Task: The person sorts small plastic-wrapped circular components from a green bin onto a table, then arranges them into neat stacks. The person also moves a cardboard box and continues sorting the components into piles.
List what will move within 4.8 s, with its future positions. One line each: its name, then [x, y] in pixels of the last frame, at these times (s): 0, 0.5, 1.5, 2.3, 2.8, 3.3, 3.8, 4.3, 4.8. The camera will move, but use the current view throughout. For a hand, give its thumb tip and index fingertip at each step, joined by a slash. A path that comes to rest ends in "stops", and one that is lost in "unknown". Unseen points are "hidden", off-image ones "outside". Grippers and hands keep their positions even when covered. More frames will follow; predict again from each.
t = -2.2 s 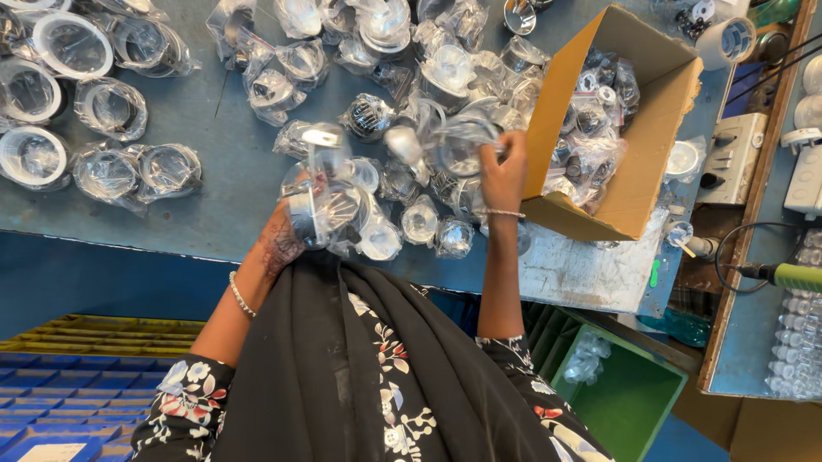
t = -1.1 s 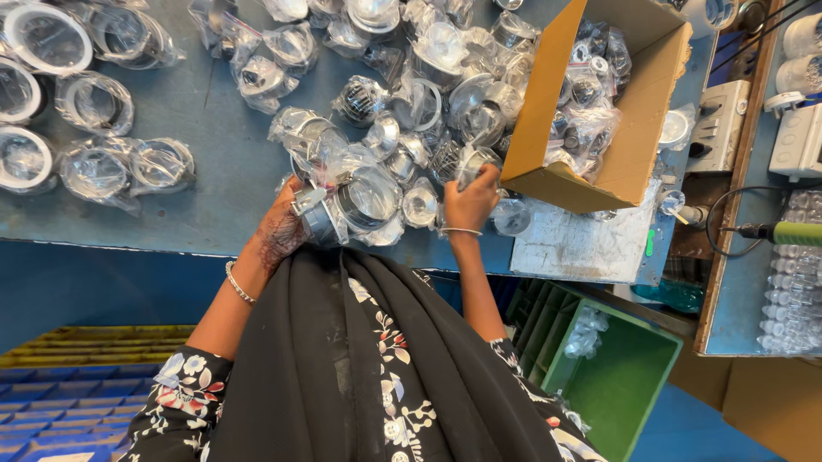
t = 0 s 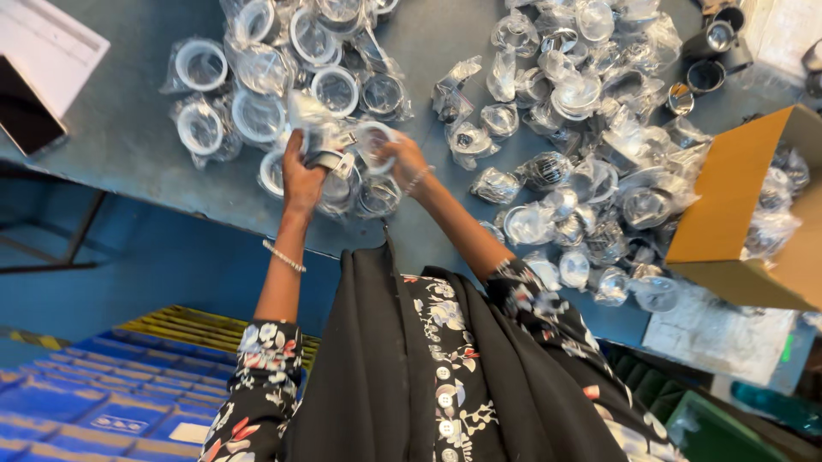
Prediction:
bunch of plastic-wrapped metal rings: [324, 148] [316, 73] hidden hidden hidden hidden hidden hidden hidden
bunch of wrapped silver and white rings: hidden hidden [561, 243] [432, 232] [505, 245] [490, 237] [509, 262] [490, 224] [472, 205]
plastic-wrapped white ring: hidden hidden [583, 179] [575, 180] [560, 223] [520, 239] [533, 272] [523, 230] [501, 208]
plastic-wrapped silver ring: hidden hidden hidden hidden hidden [591, 141] [539, 214] [491, 173] [462, 153]
plastic-wrapped white ring: hidden hidden hidden hidden hidden hidden [646, 187] [627, 174] [592, 183]
left hand: [335, 151]/[308, 120] [335, 125]/[307, 74] [505, 244]/[512, 228] [434, 223]/[428, 208] [496, 234]/[502, 210] [492, 220]/[493, 186] [508, 237]/[511, 220] [484, 217]/[485, 188] [462, 205]/[458, 166]
right hand: [374, 148]/[360, 120] [410, 208]/[423, 176] [560, 270]/[559, 257] [568, 192]/[579, 194] [553, 216]/[563, 206] [587, 161]/[600, 146] [548, 207]/[549, 201] [620, 173]/[613, 159] [594, 182]/[591, 185]

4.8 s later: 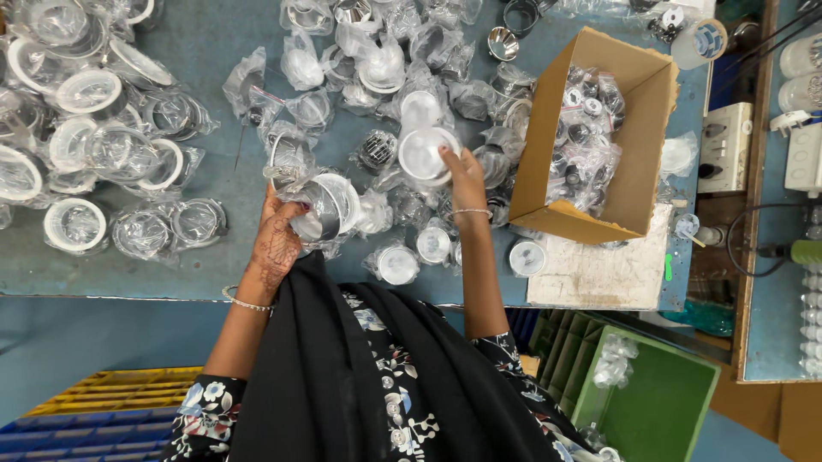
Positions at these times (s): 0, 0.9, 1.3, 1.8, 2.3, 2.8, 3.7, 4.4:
open cardboard box of wrapped parts: [593, 136] [593, 136] [593, 136] [593, 136] [593, 136] [593, 136] [593, 131] [521, 15]
bunch of wrapped silver and white rings: [319, 205] [299, 198] [138, 116] [93, 99] hidden hidden hidden hidden
plastic-wrapped silver ring: [288, 154] [268, 153] [73, 80] hidden hidden hidden hidden hidden
plastic-wrapped white ring: [428, 154] [312, 195] [146, 106] [90, 89] [83, 82] stops
bunch of plastic-wrapped white rings: hidden hidden hidden hidden hidden [389, 99] [274, 177] [225, 207]
left hand: [303, 209]/[293, 167] [269, 194]/[278, 168] [121, 113]/[94, 90] [107, 95]/[43, 64] [114, 69]/[53, 46] [320, 130]/[302, 105] [260, 164]/[267, 155] [199, 201]/[208, 189]
right hand: [442, 150]/[442, 153] [327, 191]/[315, 173] [182, 105]/[157, 65] [128, 111]/[108, 78] [410, 105]/[405, 94] [404, 101]/[406, 81] [517, 128]/[562, 111] [505, 94]/[509, 88]

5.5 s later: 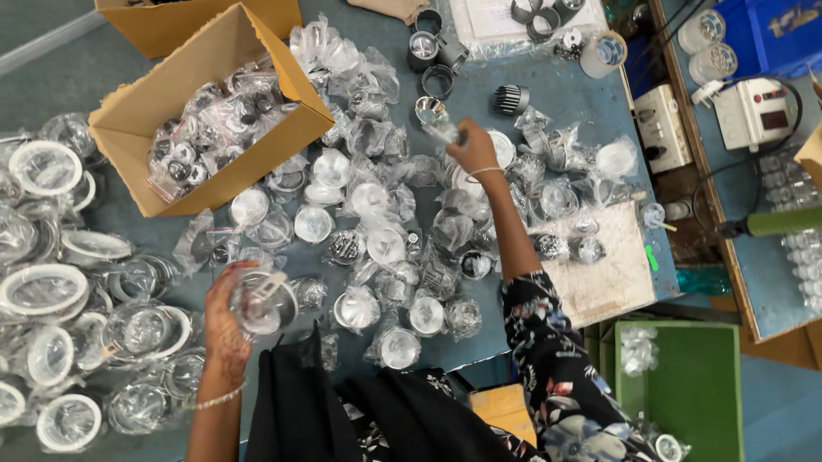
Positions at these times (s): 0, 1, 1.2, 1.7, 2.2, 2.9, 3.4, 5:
bunch of plastic-wrapped white rings: [265, 303] [337, 270] [379, 279] [403, 287] [324, 314] [311, 315] [295, 313] [73, 395]
plastic-wrapped silver ring: hidden [489, 141] [458, 178] [420, 238] [308, 272] [288, 277] [251, 280] hidden
plastic-wrapped white ring: hidden hidden hidden hidden hidden [510, 156] [300, 304] [72, 399]
left hand: [235, 269]/[251, 262] [327, 253]/[328, 238] [375, 260]/[363, 215] [403, 272]/[389, 245] [320, 299]/[295, 269] [301, 303]/[284, 280] [267, 310]/[252, 288] [41, 387]/outside
right hand: [441, 143]/[453, 131] [486, 154]/[489, 140] [473, 184]/[468, 179] [445, 225]/[439, 223] [459, 158]/[454, 142] [515, 145]/[514, 137] [289, 298]/[277, 283] [522, 199]/[527, 185]

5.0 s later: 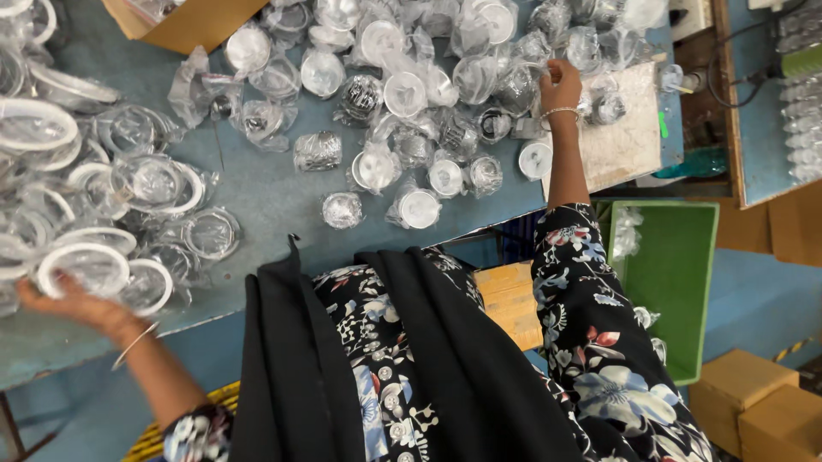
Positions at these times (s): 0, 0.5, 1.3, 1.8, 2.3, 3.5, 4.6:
bunch of wrapped white-rimmed rings: [518, 87] [513, 79] [518, 64] [404, 129] [368, 141] [426, 137] [415, 169]
right hand: [540, 62]/[546, 43] [529, 56]/[537, 43] [526, 54]/[532, 44] [470, 61]/[461, 65] [446, 70]/[446, 63] [546, 59]/[550, 62] [623, 3]/[642, 4]

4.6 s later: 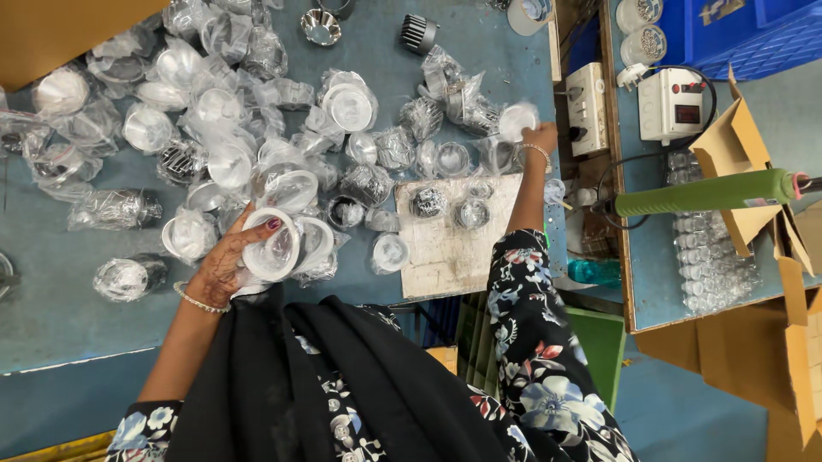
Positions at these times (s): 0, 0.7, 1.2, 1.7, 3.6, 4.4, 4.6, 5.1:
bunch of wrapped white-rimmed rings: [280, 237] [259, 236] [231, 236] [107, 275] [83, 341] [89, 314] [82, 321] [70, 297]
left hand: [269, 231]/[275, 202] [245, 229]/[250, 208] [216, 231]/[219, 210] [87, 280]/[95, 262] [65, 353]/[69, 326] [71, 328]/[81, 308] [60, 330]/[67, 312] [98, 326]/[66, 305]
right hand: [521, 113]/[538, 117] [497, 120]/[490, 124] [485, 145]/[497, 132] [493, 159]/[501, 144] [214, 149]/[225, 82] [222, 173]/[218, 153] [256, 86]/[256, 86] [226, 50]/[207, 0]

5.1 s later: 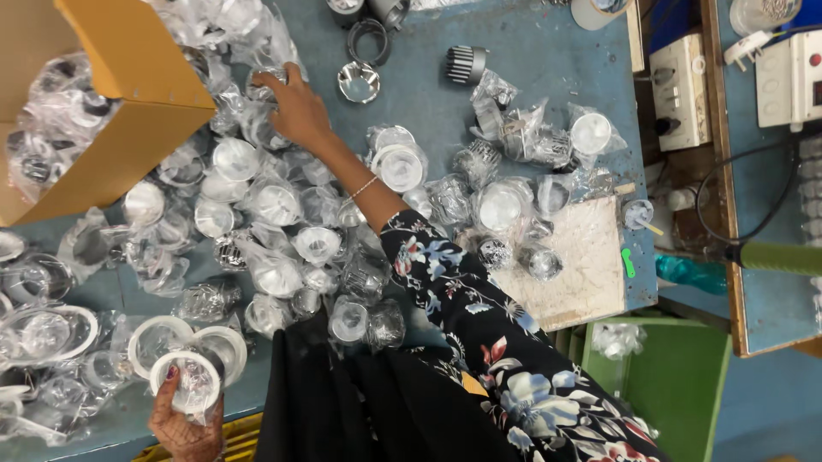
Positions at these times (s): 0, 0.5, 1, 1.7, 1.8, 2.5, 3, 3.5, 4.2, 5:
bunch of wrapped white-rimmed rings: [186, 363] [193, 359] [214, 345] [230, 360] [230, 361] [290, 317] [284, 305] [300, 303] [255, 325] [212, 398]
plastic-wrapped white round fitting: [397, 167] [397, 167] [397, 167] [404, 179] [402, 194] [278, 397] hidden hidden [252, 347] [207, 429]
left hand: [211, 385]/[184, 371] [202, 377]/[188, 360] [200, 359]/[201, 341] [220, 370]/[182, 344] [219, 370]/[185, 347] [270, 322]/[262, 285] [291, 322]/[275, 289] [308, 341]/[311, 291] [258, 351]/[218, 319] [214, 424]/[188, 395]
right hand: [272, 114]/[247, 71] [364, 123]/[375, 114] [461, 113]/[464, 80] [418, 149]/[426, 138] [419, 151]/[424, 145] [312, 336]/[307, 327] [298, 347]/[287, 336] [289, 341]/[288, 343] [377, 184]/[376, 172] [372, 216]/[362, 191]

